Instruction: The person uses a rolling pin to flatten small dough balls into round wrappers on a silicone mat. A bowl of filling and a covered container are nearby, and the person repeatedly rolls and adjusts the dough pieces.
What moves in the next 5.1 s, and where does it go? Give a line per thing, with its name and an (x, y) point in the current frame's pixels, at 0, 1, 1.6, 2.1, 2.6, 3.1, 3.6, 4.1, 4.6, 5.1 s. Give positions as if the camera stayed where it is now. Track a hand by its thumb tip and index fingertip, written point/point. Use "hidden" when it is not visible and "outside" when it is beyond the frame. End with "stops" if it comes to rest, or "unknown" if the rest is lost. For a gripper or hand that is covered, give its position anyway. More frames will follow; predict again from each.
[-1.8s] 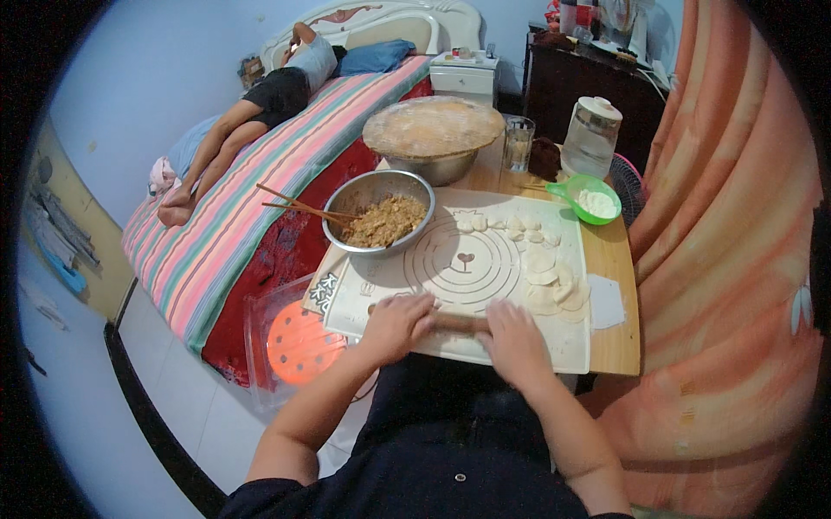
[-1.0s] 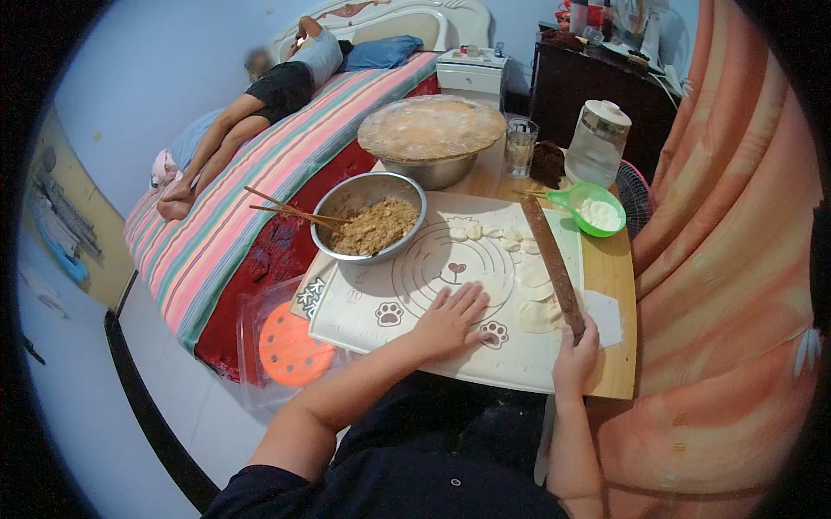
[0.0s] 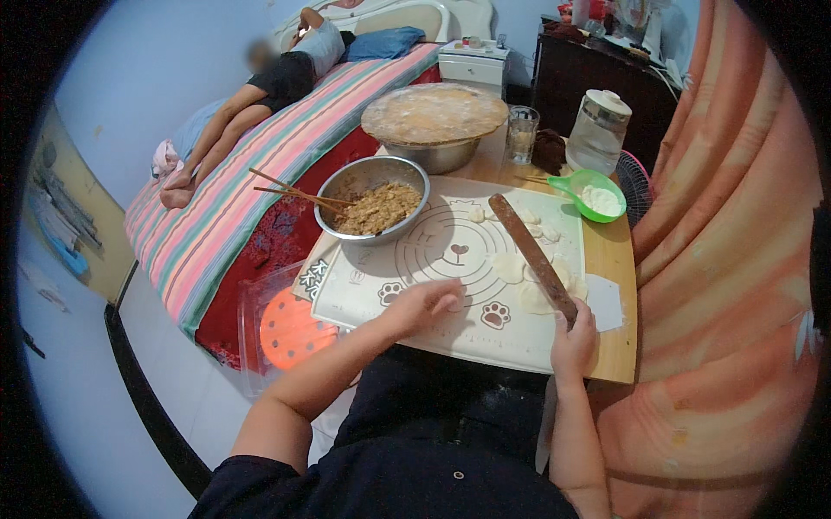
wooden rolling pin: (535, 259) (480, 285) (441, 309) (437, 315) (441, 301) (437, 311) (439, 302) (433, 318) (436, 339) (455, 344)
dough wrapper piece: (453, 300) (441, 321) (441, 321) (449, 312) (451, 318) (447, 301) (445, 323) stops
left hand: (455, 309)/(459, 284) (435, 325)/(445, 293) (413, 305)/(411, 278) (448, 305)/(453, 305) (417, 277)/(417, 270) (438, 301)/(447, 292) (413, 299)/(415, 274) (408, 337)/(406, 295) (441, 326)/(444, 299) (443, 307)/(440, 301)
right hand: (558, 314)/(574, 299) (517, 324)/(529, 302) (465, 312)/(484, 274) (476, 335)/(476, 311) (465, 290)/(483, 260) (474, 332)/(484, 299) (461, 314)/(483, 283) (470, 330)/(479, 302) (483, 345)/(472, 330) (516, 346)/(507, 332)

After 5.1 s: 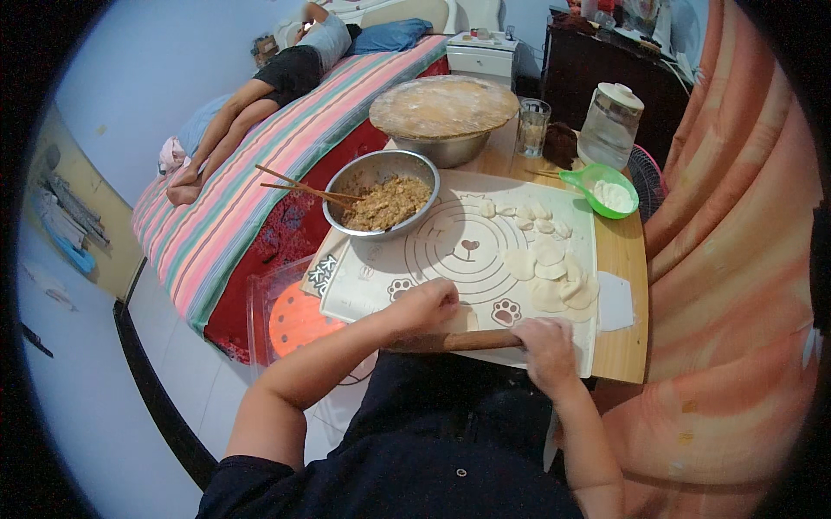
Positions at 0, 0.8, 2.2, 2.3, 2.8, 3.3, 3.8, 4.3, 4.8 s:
wooden rolling pin: (465, 341) (550, 270) (468, 288) (461, 307) (459, 313) (464, 321) (486, 377) (463, 368) (458, 325)
dough wrapper piece: (457, 317) (521, 254) stops
dough wrapper piece: (487, 208) (483, 208) (466, 305) (466, 305) (466, 305) (470, 311) (573, 332) (494, 317) (491, 314)
left hand: (452, 304)/(449, 297) (485, 210)/(479, 201) (436, 296)/(432, 260) (429, 325)/(427, 281) (425, 327)/(429, 286) (473, 311)/(476, 304) (558, 333)/(572, 331) (479, 329)/(495, 318) (421, 317)/(426, 294)
right hand: (526, 344)/(517, 330) (580, 325)/(599, 306) (491, 313)/(510, 278) (489, 346)/(505, 306) (497, 340)/(499, 319) (507, 348)/(503, 328) (523, 398)/(522, 379) (519, 390)/(516, 370) (506, 339)/(502, 312)

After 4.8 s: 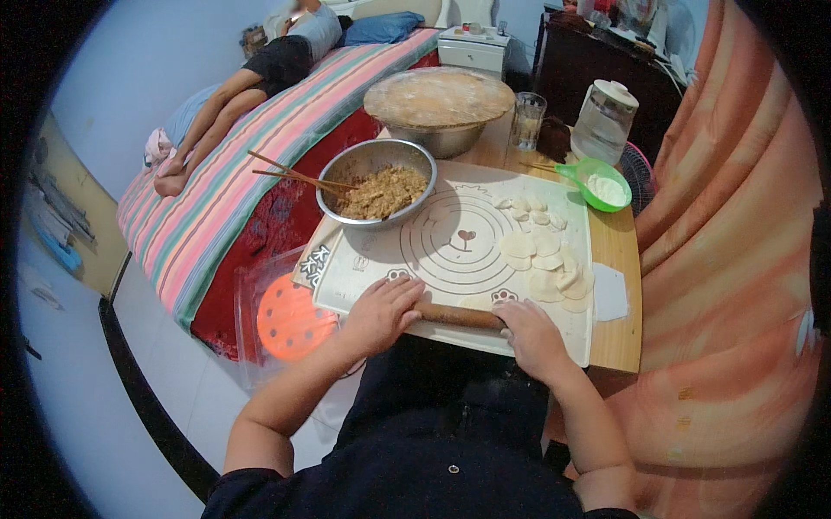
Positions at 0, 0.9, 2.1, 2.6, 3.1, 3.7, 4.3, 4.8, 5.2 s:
wooden rolling pin: (454, 315) (464, 313) (463, 291) (560, 247) (567, 247) (551, 247) (462, 285) (464, 292) (461, 316)
dough wrapper piece: (488, 304) (483, 298) (469, 321) (491, 225) (487, 222) stops
dough wrapper piece: (503, 202) (503, 202) (503, 202) (503, 202) (519, 202) (500, 240) (469, 300) (469, 300) (467, 307)
left hand: (417, 308)/(421, 284) (454, 311)/(468, 296) (452, 346)/(461, 303) (490, 250)/(495, 223) (522, 215)/(516, 204) (455, 336)/(473, 300) (437, 272)/(432, 250) (441, 279)/(435, 251) (464, 308)/(465, 302)
right hand: (503, 329)/(499, 302) (504, 330)/(508, 303) (499, 318)/(510, 295) (565, 310)/(582, 300) (569, 309)/(582, 300) (564, 307)/(578, 295) (489, 288)/(514, 254) (496, 293)/(512, 262) (502, 335)/(506, 310)

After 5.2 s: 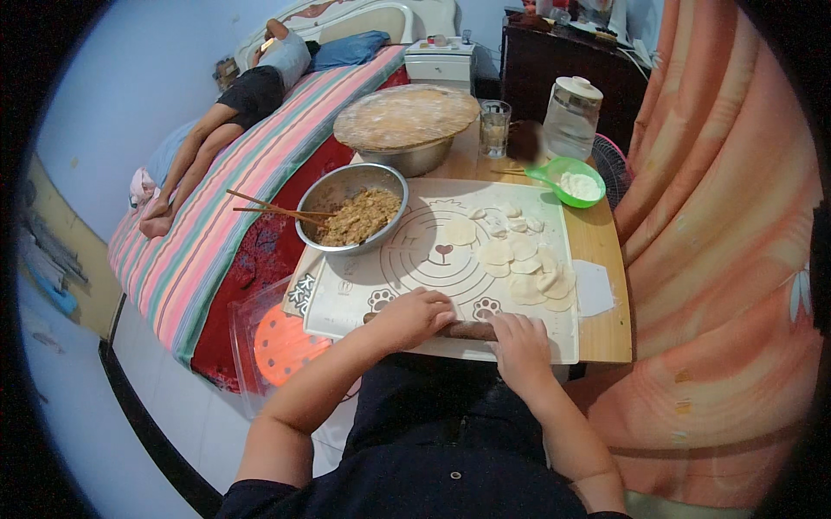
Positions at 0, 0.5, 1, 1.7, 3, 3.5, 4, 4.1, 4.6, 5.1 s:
wooden rolling pin: (448, 328) (446, 324) (448, 324) (440, 318) (532, 255) (522, 244) (541, 254) (536, 261) (534, 256) (574, 275)
dough wrapper piece: (451, 319) (449, 316) (448, 314) (445, 334) (463, 312) (472, 306) (484, 300) (480, 298) (479, 292) (444, 215)
left hand: (450, 320)/(451, 314) (427, 325)/(424, 287) (438, 314)/(445, 305) (424, 306)/(427, 280) (453, 289)/(460, 296) (460, 293)/(465, 294) (470, 306)/(473, 290) (468, 303)/(471, 286) (473, 305)/(476, 280) (445, 220)/(447, 209)
right hand: (491, 342)/(492, 317) (474, 334)/(494, 294) (485, 343)/(486, 316) (469, 325)/(483, 295) (512, 326)/(522, 313) (483, 296)/(499, 285) (497, 291)/(513, 284) (496, 297)/(511, 287) (493, 304)/(509, 284) (539, 311)/(551, 294)

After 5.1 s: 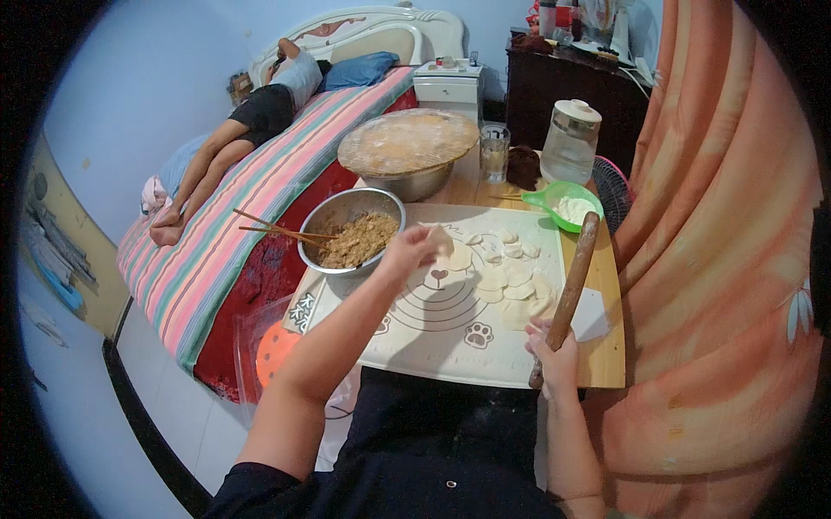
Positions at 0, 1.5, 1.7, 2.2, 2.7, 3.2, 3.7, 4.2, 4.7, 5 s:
wooden rolling pin: (566, 301) (480, 311) (451, 328) (443, 329) (440, 345) (450, 355) (440, 353) (441, 352) (438, 329) (436, 354)
dough wrapper piece: (473, 239) (473, 239) (473, 239) (473, 239) (454, 291) (434, 345) (443, 334) (442, 335) (434, 342) (434, 342)
left hand: (440, 246)/(443, 235) (437, 359)/(447, 327) (420, 320)/(422, 290) (413, 327)/(405, 298) (410, 350)/(407, 321) (427, 343)/(433, 331) (412, 353)/(408, 318) (434, 347)/(444, 336) (411, 326)/(411, 296) (408, 382)/(409, 340)
right hand: (530, 337)/(543, 320) (505, 355)/(513, 328) (478, 347)/(478, 315) (474, 334)/(487, 297) (483, 358)/(481, 331) (487, 372)/(483, 348) (473, 362)/(489, 323) (483, 367)/(488, 340) (462, 345)/(478, 312) (469, 382)/(478, 344)

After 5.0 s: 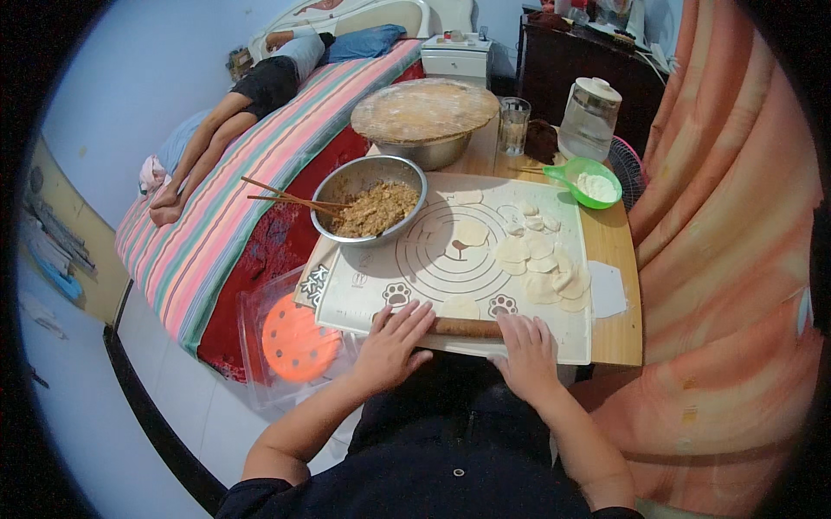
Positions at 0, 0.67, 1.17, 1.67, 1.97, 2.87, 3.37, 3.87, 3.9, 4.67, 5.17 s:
wooden rolling pin: (457, 327) (595, 250) (592, 252) (586, 248) (574, 247) (458, 306) (452, 306) (451, 317) (449, 313) (459, 327) (455, 340)
dough wrapper piece: (458, 309) (456, 312) (488, 209) (475, 211) stops
dough wrapper piece: (514, 228) (514, 228) (514, 228) (507, 227) (470, 283) hidden hidden (460, 301) (460, 301) (461, 304) (471, 323)
left hand: (427, 357)/(430, 313) (459, 308)/(456, 299) (489, 217)/(489, 210) (499, 243)/(499, 230) (466, 300)/(471, 287) (421, 296)/(419, 264) (418, 300)/(410, 277) (412, 321)/(401, 292) (411, 321)/(400, 292) (457, 305)/(451, 292) (459, 316)/(461, 307)
right hand: (491, 356)/(502, 317) (585, 308)/(591, 298) (580, 312)/(583, 305) (579, 309)/(586, 299) (575, 308)/(585, 299) (499, 332)/(506, 304) (489, 308)/(499, 275) (485, 318)/(497, 281) (485, 317)/(496, 280) (492, 338)/(494, 314) (498, 349)/(500, 327)

